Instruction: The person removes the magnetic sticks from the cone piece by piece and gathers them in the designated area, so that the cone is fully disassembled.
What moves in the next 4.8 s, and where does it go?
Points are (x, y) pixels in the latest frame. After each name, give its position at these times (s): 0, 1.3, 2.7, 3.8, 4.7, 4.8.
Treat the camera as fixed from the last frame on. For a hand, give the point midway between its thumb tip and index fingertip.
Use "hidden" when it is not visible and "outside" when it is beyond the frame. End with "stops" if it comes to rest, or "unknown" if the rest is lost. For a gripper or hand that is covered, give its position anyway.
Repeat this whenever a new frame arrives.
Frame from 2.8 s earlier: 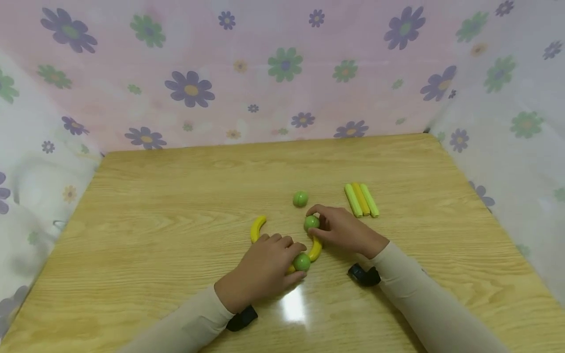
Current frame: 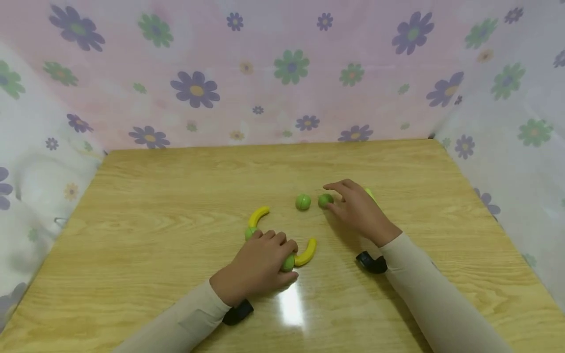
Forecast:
green magnetic ball: (288, 262) (288, 260) (288, 260) (290, 259) (316, 189) (317, 190)
curved yellow magnetic stick: (308, 254) (307, 259) (322, 241) (326, 240) stops
left hand: (301, 266) (294, 266) (290, 260) (276, 265) stops
right hand: (330, 197) (311, 263) (317, 244) (290, 264) (318, 191) (319, 191)

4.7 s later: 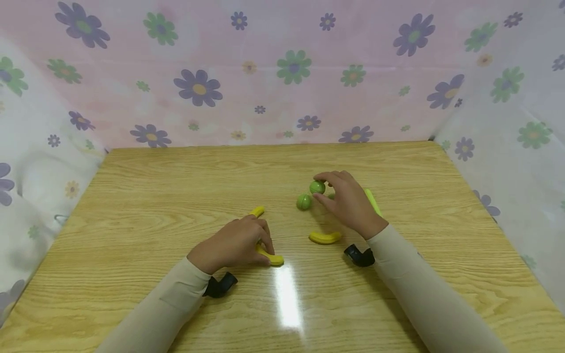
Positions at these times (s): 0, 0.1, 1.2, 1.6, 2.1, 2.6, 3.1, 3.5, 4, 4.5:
green magnetic ball: (317, 188) (317, 189) (318, 198) (318, 200) stops
green magnetic ball: hidden hidden hidden hidden (256, 235) (262, 237) (267, 242) stops
curved yellow magnetic stick: (269, 258) (269, 258) (270, 257) (270, 252) (267, 251) (275, 252) (284, 255) (301, 257) (322, 254) (324, 248)
left hand: (276, 264) (276, 263) (277, 263) (278, 255) (268, 244) (275, 245) (280, 249) stops
right hand: (319, 190) (320, 190) (320, 197) (315, 194) (281, 244) (285, 255) (295, 258) (312, 261) (332, 257) (336, 254)

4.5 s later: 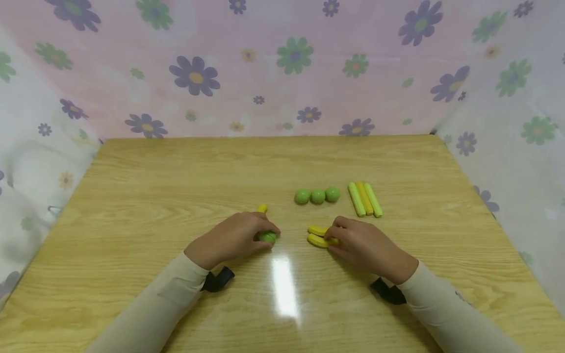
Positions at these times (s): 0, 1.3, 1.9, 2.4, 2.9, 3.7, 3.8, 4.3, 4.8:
green magnetic ball: (267, 237) (271, 238) (278, 242) (280, 238) (307, 181) (321, 183) stops
curved yellow magnetic stick: (262, 210) (262, 221) (262, 230) (263, 233) (263, 233) (263, 233) (263, 233) (263, 231) (280, 243)
left hand: (282, 244) (268, 228) (271, 237) (271, 239) (270, 239) (269, 238) (269, 238) (269, 232) (282, 246)
right hand: (335, 249) (282, 239) (282, 246) (285, 240) (311, 184) (326, 182) (326, 183) (325, 184) (327, 179)

